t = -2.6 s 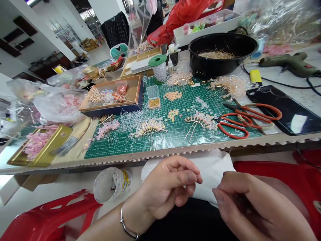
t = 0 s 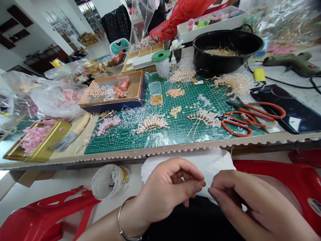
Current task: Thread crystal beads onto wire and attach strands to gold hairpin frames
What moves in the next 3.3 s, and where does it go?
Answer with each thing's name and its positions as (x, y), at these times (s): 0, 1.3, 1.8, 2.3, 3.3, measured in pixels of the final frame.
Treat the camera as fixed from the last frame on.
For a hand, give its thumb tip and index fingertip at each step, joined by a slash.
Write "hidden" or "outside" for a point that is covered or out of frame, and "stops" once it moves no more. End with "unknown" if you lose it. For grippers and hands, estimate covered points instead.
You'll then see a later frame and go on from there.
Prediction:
thin gold wire strand: (207, 187) hidden (228, 212) (219, 197) (178, 170)
clear crystal bead: (203, 183) hidden hidden hidden (166, 138)
left hand: (207, 184)/(199, 176) (190, 217)/(187, 192) (225, 220)/(218, 220) (232, 215)/(213, 205) (168, 140)/(168, 145)
right hand: (214, 187)/(219, 200) (226, 223)/(232, 231) unknown

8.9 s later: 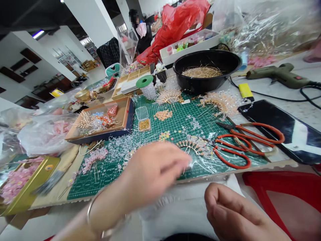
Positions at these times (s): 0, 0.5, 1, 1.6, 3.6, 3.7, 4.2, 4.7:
thin gold wire strand: hidden hidden hidden hidden hidden hidden (191, 226) outside
clear crystal bead: hidden hidden (189, 171) outside hidden hidden hidden hidden
pale flower bead: hidden hidden hidden hidden hidden hidden (177, 219) outside
left hand: (185, 160)/(191, 159) (187, 117)/(188, 121) (187, 167)/(188, 164) outside (160, 132)/(160, 139) (159, 131)/(160, 136) (179, 222)/(174, 217) outside

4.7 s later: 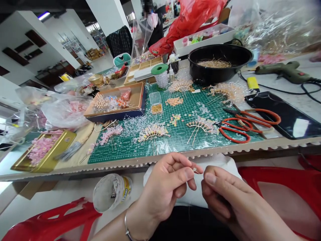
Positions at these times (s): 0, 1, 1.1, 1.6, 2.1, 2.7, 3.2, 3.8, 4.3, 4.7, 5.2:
thin gold wire strand: (201, 173) (207, 157) (208, 158) (205, 165) (205, 165) (199, 138) (198, 139) (200, 148) (202, 157) (203, 167) (200, 188)
pale flower bead: (195, 170) (206, 157) (207, 157) (204, 164) (205, 165) (199, 138) hidden hidden hidden hidden hidden
yellow flower bead: hidden hidden hidden hidden hidden hidden hidden hidden hidden (194, 165) (189, 183)
left hand: (196, 170)/(189, 168) (203, 155)/(204, 160) (202, 156)/(203, 162) (199, 164)/(199, 170) (205, 169)/(202, 172) (195, 134)/(197, 137) (195, 139)/(197, 139) (180, 114)/(179, 118) (189, 112)/(190, 115) (195, 162)/(194, 163) (191, 182)/(192, 181)
right hand: (205, 171)/(206, 198) (208, 153)/(209, 170) (209, 154)/(209, 171) (207, 160)/(208, 179) (206, 159)/(210, 172) (202, 134)/(205, 146) (200, 135)/(201, 149) (204, 140)/(207, 154) (208, 145)/(213, 160) (206, 168)/(211, 183) (199, 185)/(213, 206)

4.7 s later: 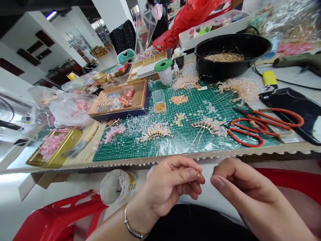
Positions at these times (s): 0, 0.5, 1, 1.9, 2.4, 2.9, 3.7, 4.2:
thin gold wire strand: (209, 177) (204, 202) (198, 193) hidden hidden hidden (208, 202) (206, 201)
yellow flower bead: (198, 174) (192, 196) (194, 192) hidden hidden hidden hidden hidden
left hand: (199, 172)/(198, 172) (194, 194)/(195, 192) (191, 192)/(202, 194) (158, 104)/(158, 108) (160, 101)/(159, 105) (196, 166)/(188, 170) (202, 193)/(200, 200) (204, 198)/(200, 198)
right hand: (212, 179)/(217, 195) (203, 200)/(219, 223) (201, 188)/(206, 206) (207, 155)/(216, 174) (204, 156)/(213, 174) (212, 182)/(220, 201) (209, 207)/(223, 233) (206, 203)/(219, 228)

